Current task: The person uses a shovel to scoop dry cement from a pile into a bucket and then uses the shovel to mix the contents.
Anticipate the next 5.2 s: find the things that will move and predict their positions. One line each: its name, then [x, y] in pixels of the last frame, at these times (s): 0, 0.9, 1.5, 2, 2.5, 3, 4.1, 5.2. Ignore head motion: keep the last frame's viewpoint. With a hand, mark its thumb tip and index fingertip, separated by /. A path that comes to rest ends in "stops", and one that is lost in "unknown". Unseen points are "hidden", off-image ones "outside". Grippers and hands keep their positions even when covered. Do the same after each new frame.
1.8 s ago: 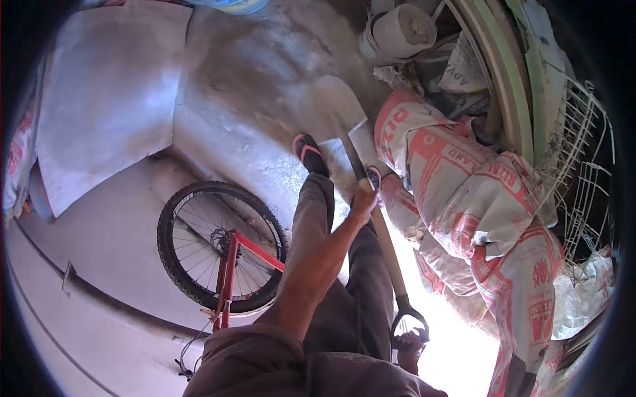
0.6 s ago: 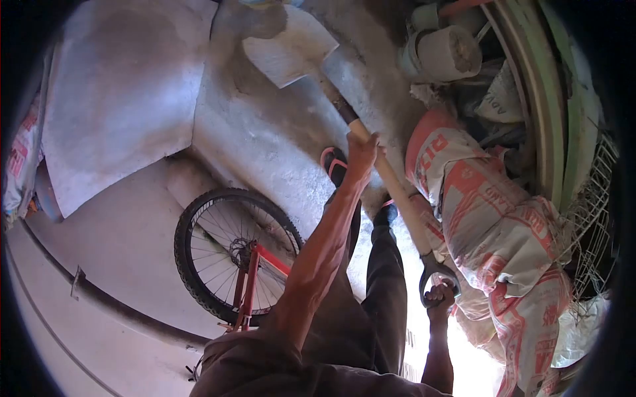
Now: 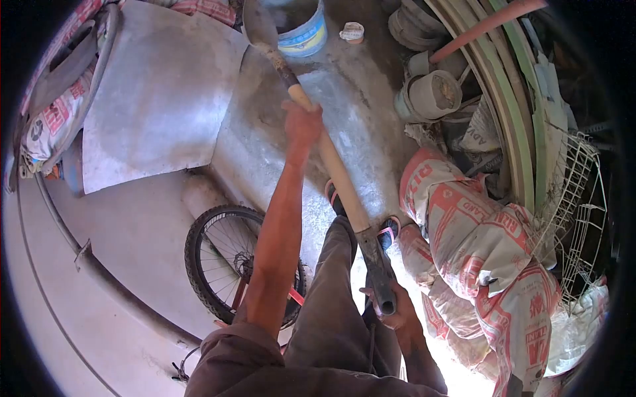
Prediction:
wooden shovel with black D-grip: [306, 107] [371, 206] [337, 168] [309, 102] [368, 227] [348, 212] [302, 104] [332, 206]
left hand: [319, 108]/[297, 105] [380, 205]/[378, 206] [347, 163]/[346, 167] [322, 106]/[303, 107] [380, 229]/[380, 231] [353, 203]/[354, 205] [323, 115]/[318, 119] [334, 195]/[335, 196]
right hand: [391, 280]/[374, 283] [433, 317]/[431, 322] [423, 295]/[421, 297] [398, 273]/[388, 272] [440, 340]/[439, 342] [423, 302]/[423, 307] [380, 267]/[372, 270] [419, 297]/[421, 300]

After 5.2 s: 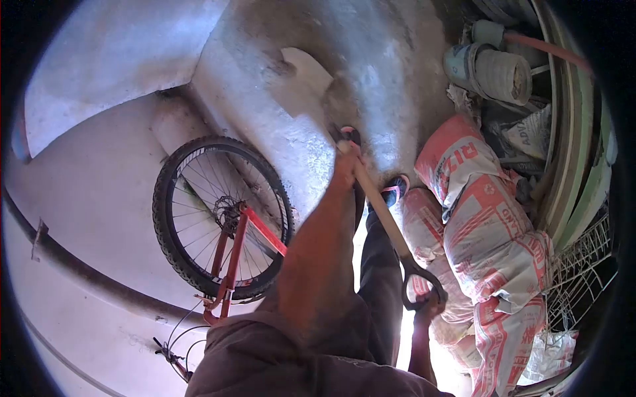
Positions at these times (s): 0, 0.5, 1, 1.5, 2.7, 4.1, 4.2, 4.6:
wooden shovel with black D-grip: [355, 164] [328, 146] [380, 22] [375, 166] [308, 137] hidden hidden hidden
left hand: [359, 149]/[359, 150] [338, 136]/[336, 137] [408, 34]/[372, 23] [393, 174]/[388, 175] [328, 143]/[314, 142] unknown
right hand: [432, 292]/[433, 296] [424, 283]/[423, 289] [421, 273]/[410, 274] [436, 321]/[436, 326] [424, 274]/[424, 280] unknown

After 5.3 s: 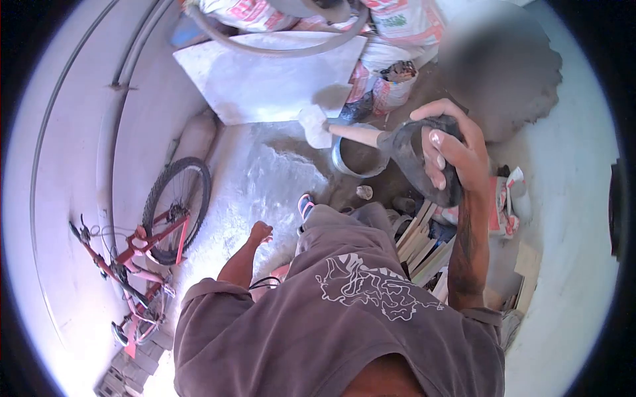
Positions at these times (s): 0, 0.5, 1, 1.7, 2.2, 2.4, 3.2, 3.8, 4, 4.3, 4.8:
wooden shovel with black D-grip: [356, 134] [298, 106] [320, 79] [337, 78] [321, 91] [307, 94] [324, 76] [321, 89] [320, 94] [327, 105] [366, 99]
blue bucket with yellow label: [359, 154] [359, 154] [359, 154] [359, 154] [359, 154] [361, 154] [358, 154] [313, 202] [302, 215] [296, 222] [296, 222]
left hand: [272, 227]/[271, 229] [279, 225]/[278, 225] [327, 230]/[327, 233] [389, 167]/[384, 172] [389, 120]/[383, 130] [383, 119]/[375, 131] [361, 143]/[366, 146] [318, 211]/[321, 209] [307, 230]/[304, 226] [269, 253]/[272, 248] [342, 154]/[347, 156]
right hand: [436, 132]/[420, 121] [332, 68]/[328, 67] [325, 53]/[323, 53] [310, 65]/[309, 64] [281, 79]/[287, 81] [270, 58]/[275, 60] [313, 26]/[312, 29] [317, 34]/[314, 36] [326, 33]/[324, 34] [358, 39]/[360, 42] [416, 72]/[409, 69]

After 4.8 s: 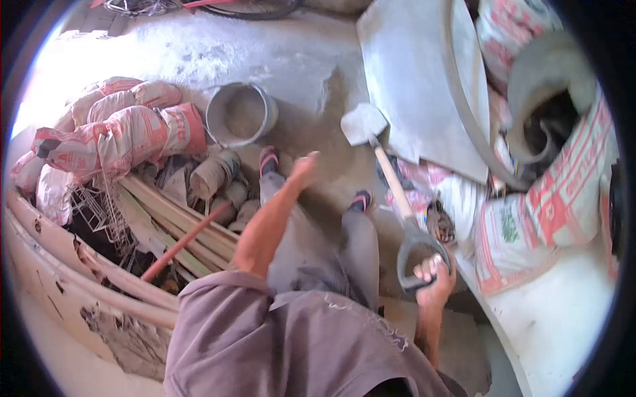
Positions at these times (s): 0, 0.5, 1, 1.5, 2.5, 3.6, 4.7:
wooden shovel with black D-grip: [392, 179] [387, 225] [360, 180] [368, 179] [360, 201] [351, 172] [373, 230]
left hand: [317, 153]/[318, 160] [390, 220]/[389, 221] [365, 177]/[363, 177] [373, 171]/[371, 173] [367, 190]/[365, 191] [356, 165]/[355, 169] [380, 221]/[378, 225]
right hand: [440, 261]/[445, 248] [430, 320]/[430, 319] [407, 265]/[406, 266] [422, 263]/[422, 267] [423, 299]/[424, 298] [403, 257]/[403, 259] [416, 319]/[414, 320]

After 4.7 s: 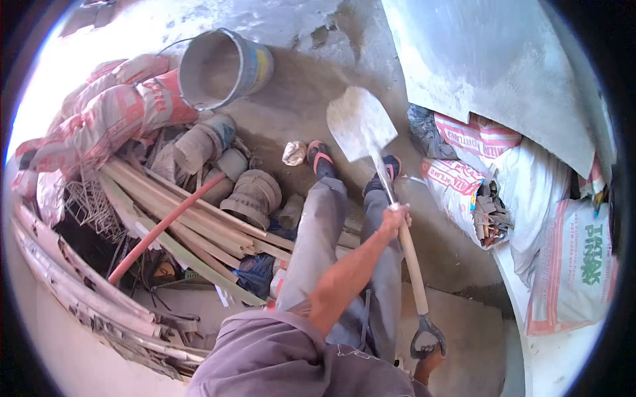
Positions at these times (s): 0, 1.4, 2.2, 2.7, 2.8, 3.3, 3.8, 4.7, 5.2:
wooden shovel with black D-grip: [399, 216] [310, 137] [399, 156] [380, 119] [383, 123] [301, 144] [400, 196] [311, 37] [285, 90]
left hand: [409, 205]/[405, 210] [282, 112]/[304, 110] [406, 145]/[403, 150] [388, 103]/[387, 111] [390, 105]/[386, 111] [271, 106]/[281, 115] [410, 180]/[407, 185] [312, 18]/[309, 23] [260, 73]/[273, 71]
right hand: [439, 343]/[435, 345] [460, 280]/[464, 278] [448, 289]/[442, 293] [438, 256]/[434, 259] [450, 265]/[447, 269] [457, 305]/[461, 308] [434, 341]/[426, 345] [427, 169]/[424, 173] [487, 239]/[490, 237]

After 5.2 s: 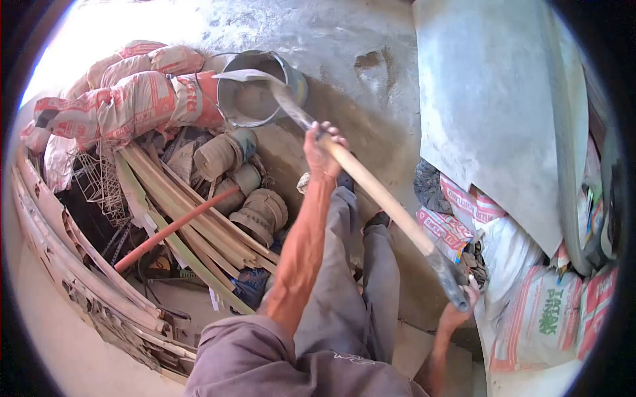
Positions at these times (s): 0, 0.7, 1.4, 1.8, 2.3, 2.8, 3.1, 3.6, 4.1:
wooden shovel with black D-grip: [333, 147] [407, 233] [362, 101] [360, 145] [356, 196] [408, 228] [408, 132] [396, 128] [345, 182]
left hand: [314, 124]/[325, 125] [416, 222]/[412, 227] [365, 91]/[362, 94] [354, 112]/[359, 118] [360, 167]/[359, 173] [416, 219]/[412, 219] [413, 123]/[412, 128] [405, 110]/[401, 113] [320, 147]/[329, 154]
right hand: [463, 290]/[466, 289] [429, 360]/[427, 363] [424, 225]/[420, 233] [450, 284]/[453, 280] [431, 331]/[428, 333] [410, 353]/[405, 357] [434, 261]/[430, 264] [445, 264]/[442, 268] [447, 313]/[454, 313]

